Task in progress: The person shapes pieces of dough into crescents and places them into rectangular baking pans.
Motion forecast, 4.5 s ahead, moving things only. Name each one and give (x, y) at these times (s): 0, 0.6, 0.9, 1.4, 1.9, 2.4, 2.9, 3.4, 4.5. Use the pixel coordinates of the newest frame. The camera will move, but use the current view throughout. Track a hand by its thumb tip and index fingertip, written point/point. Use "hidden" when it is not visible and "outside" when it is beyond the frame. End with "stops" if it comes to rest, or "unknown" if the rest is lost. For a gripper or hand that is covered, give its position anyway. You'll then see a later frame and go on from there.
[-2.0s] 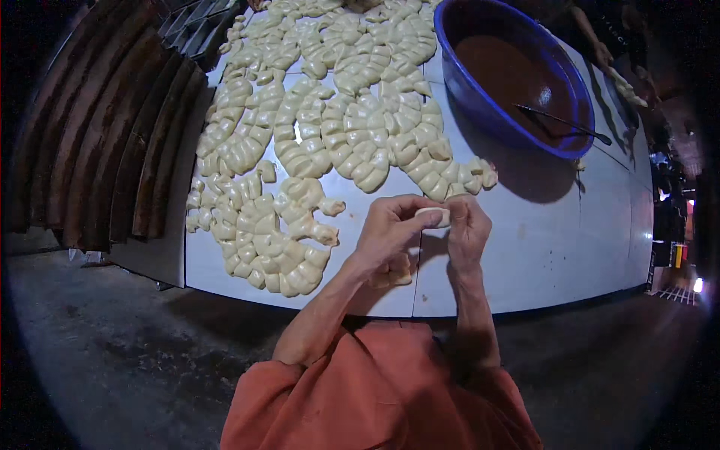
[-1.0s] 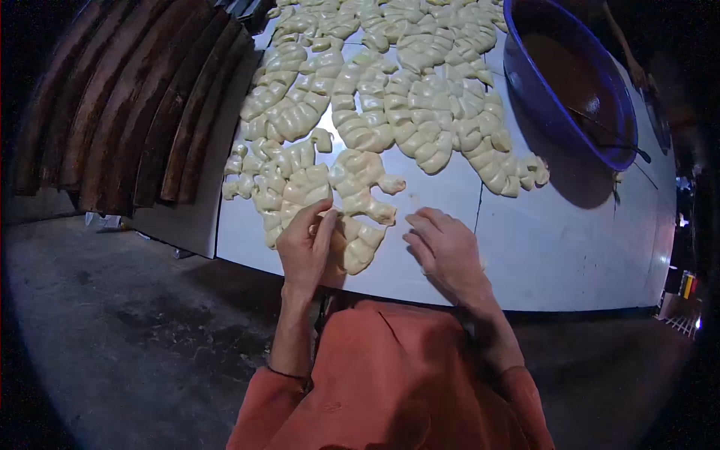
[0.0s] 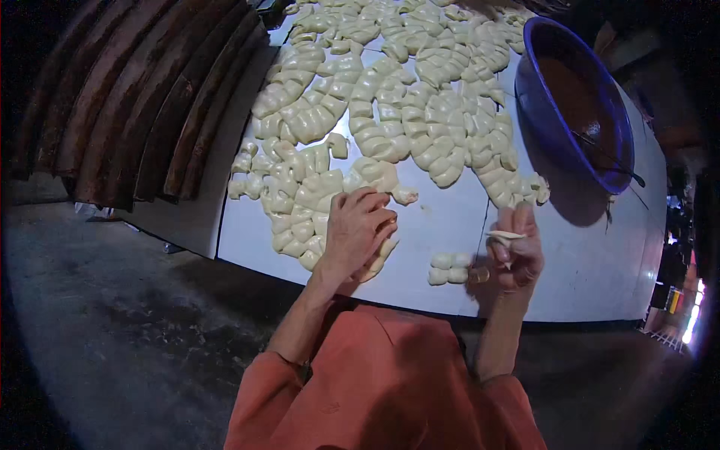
pale dough piece: (506, 236) (455, 223) (450, 237) (485, 218) (523, 219) (589, 143) (579, 136) (525, 186) (515, 206)
left hand: (395, 231)/(392, 218) (433, 219)/(434, 216) (432, 224)/(431, 218) (411, 220)/(414, 178) (527, 236)/(518, 186) (522, 222)/(515, 189) (515, 214)/(512, 202) (503, 176)/(504, 173) (501, 202)/(511, 194)
right hand: (511, 239)/(510, 225) (451, 227)/(449, 215) (450, 236)/(447, 230) (487, 226)/(483, 208) (525, 223)/(526, 206) (594, 128)/(588, 128) (572, 133)/(569, 137) (535, 191)/(531, 174) (508, 198)/(521, 190)

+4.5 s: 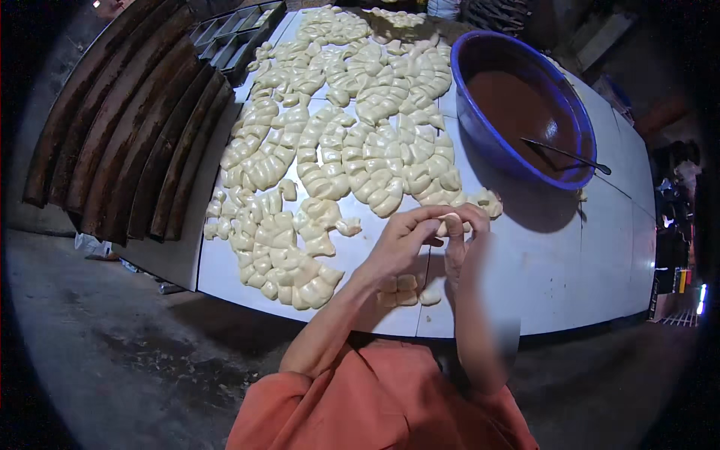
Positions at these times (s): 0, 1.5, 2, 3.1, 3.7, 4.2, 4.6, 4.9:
pale dough piece: (448, 223) (407, 281) hidden hidden hidden (430, 280) stops
pale dough piece: (330, 276) hidden (338, 274) (400, 244) (469, 227) (519, 162) (545, 155) (497, 190)
left hand: (436, 222)/(449, 212) (350, 291)/(337, 253) (324, 300)/(303, 264) (393, 250)/(392, 234) (480, 244)/(463, 193) (458, 235)/(456, 221) (496, 220)/(493, 209) (469, 192)/(482, 194)
right hand: (443, 217)/(455, 207) (390, 296)/(400, 266) (347, 280)/(346, 272) (402, 244)/(401, 233) (484, 213)/(480, 207) (515, 161)/(516, 163) (544, 137)/(539, 142) (513, 174)/(507, 172)

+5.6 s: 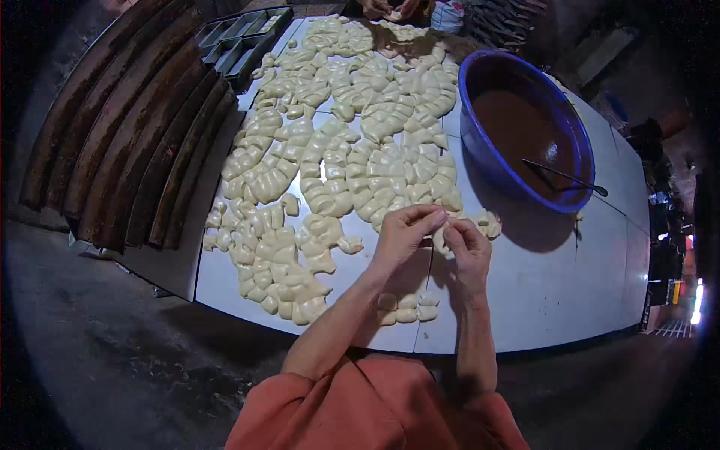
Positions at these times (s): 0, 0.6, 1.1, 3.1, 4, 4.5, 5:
pale dough piece: (443, 237) (449, 249) (459, 299) (453, 307) stops
pale dough piece: (314, 308) (314, 308) (314, 308) (336, 321) (353, 314) (385, 282) (436, 284)
left hand: (439, 214)/(439, 208) (443, 248)/(451, 240) (435, 273)/(429, 247) (317, 282)/(316, 270) (345, 322)/(347, 308) (362, 333)/(347, 281) (421, 281)/(411, 244)
right hand: (443, 234)/(444, 221) (453, 239)/(460, 236) (467, 306)/(469, 294) (352, 327)/(356, 313) (346, 320)/(350, 308) (394, 286)/(389, 266) (427, 286)/(435, 277)

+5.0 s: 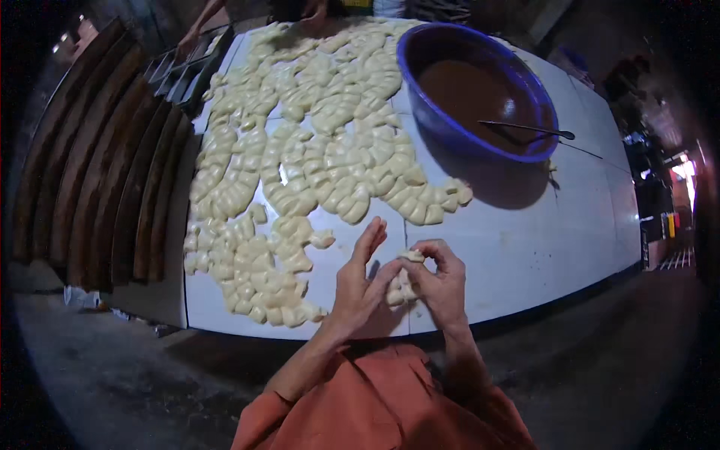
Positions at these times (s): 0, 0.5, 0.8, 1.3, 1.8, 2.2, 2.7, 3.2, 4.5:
small filled dough piece: (413, 291) (413, 291) (413, 291) (413, 291) (413, 291) (413, 291) (413, 291) (413, 291) (394, 298)
pale dough piece: (412, 276) (412, 276) (412, 276) (412, 276) (412, 276) (412, 276) (412, 276) (412, 276) (393, 283)
pale dough piece: (439, 281) (439, 281) (439, 281) (439, 281) (439, 281) (439, 281) (439, 281) (439, 281) (414, 291)
pale dough piece: (412, 260) (490, 141) (476, 144) (496, 127) (448, 194) (440, 204) (447, 203) (440, 243) (406, 277)
left hand: (396, 259)/(379, 226) (452, 238)/(441, 202) (422, 235)/(420, 218) (446, 218)/(447, 209) (427, 193)/(431, 191) (431, 200)/(426, 189) (441, 209)/(443, 200) (436, 237)/(439, 232) (395, 321)/(389, 272)
right hand: (405, 264)/(411, 253) (500, 133)/(497, 133) (473, 144)/(472, 140) (485, 109)/(483, 117) (462, 197)/(462, 180) (440, 210)/(440, 199) (448, 215)/(454, 199) (445, 250)/(450, 233) (410, 307)/(403, 268)

